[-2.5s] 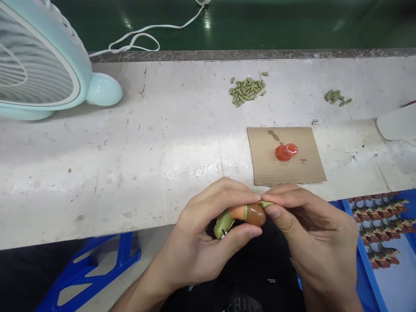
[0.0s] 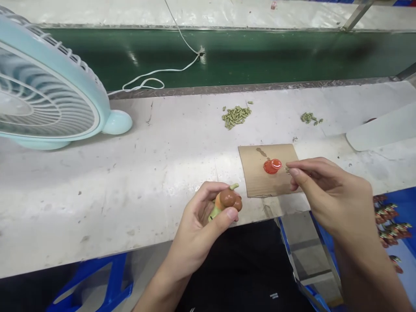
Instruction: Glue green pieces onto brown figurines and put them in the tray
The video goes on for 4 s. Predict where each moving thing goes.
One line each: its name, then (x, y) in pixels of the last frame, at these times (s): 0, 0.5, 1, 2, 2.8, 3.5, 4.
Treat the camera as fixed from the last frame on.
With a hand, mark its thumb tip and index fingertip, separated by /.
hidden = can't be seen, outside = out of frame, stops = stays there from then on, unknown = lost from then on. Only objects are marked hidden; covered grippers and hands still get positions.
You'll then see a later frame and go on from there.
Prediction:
brown figurine with green and orange body: (225, 203) (235, 205) (240, 198) (242, 199) (247, 199) (255, 196) (260, 196)
small green piece: (235, 185) (245, 190) (251, 183) (254, 186) (256, 185) (265, 182) (267, 183)
small green piece: (288, 169) (279, 164) (271, 187) (259, 197) (263, 195) (271, 194) (277, 197)
left hand: (237, 207)/(231, 195) (248, 208)/(240, 195) (253, 201)/(248, 189) (257, 201)/(251, 191) (263, 202)/(254, 189) (267, 200)/(260, 188) (271, 189)/(268, 202)
right hand: (291, 170)/(285, 170) (287, 165)/(277, 165) (274, 185)/(272, 185) (260, 198)/(255, 198) (264, 193)/(262, 195) (271, 194)/(271, 195) (271, 198)/(278, 204)

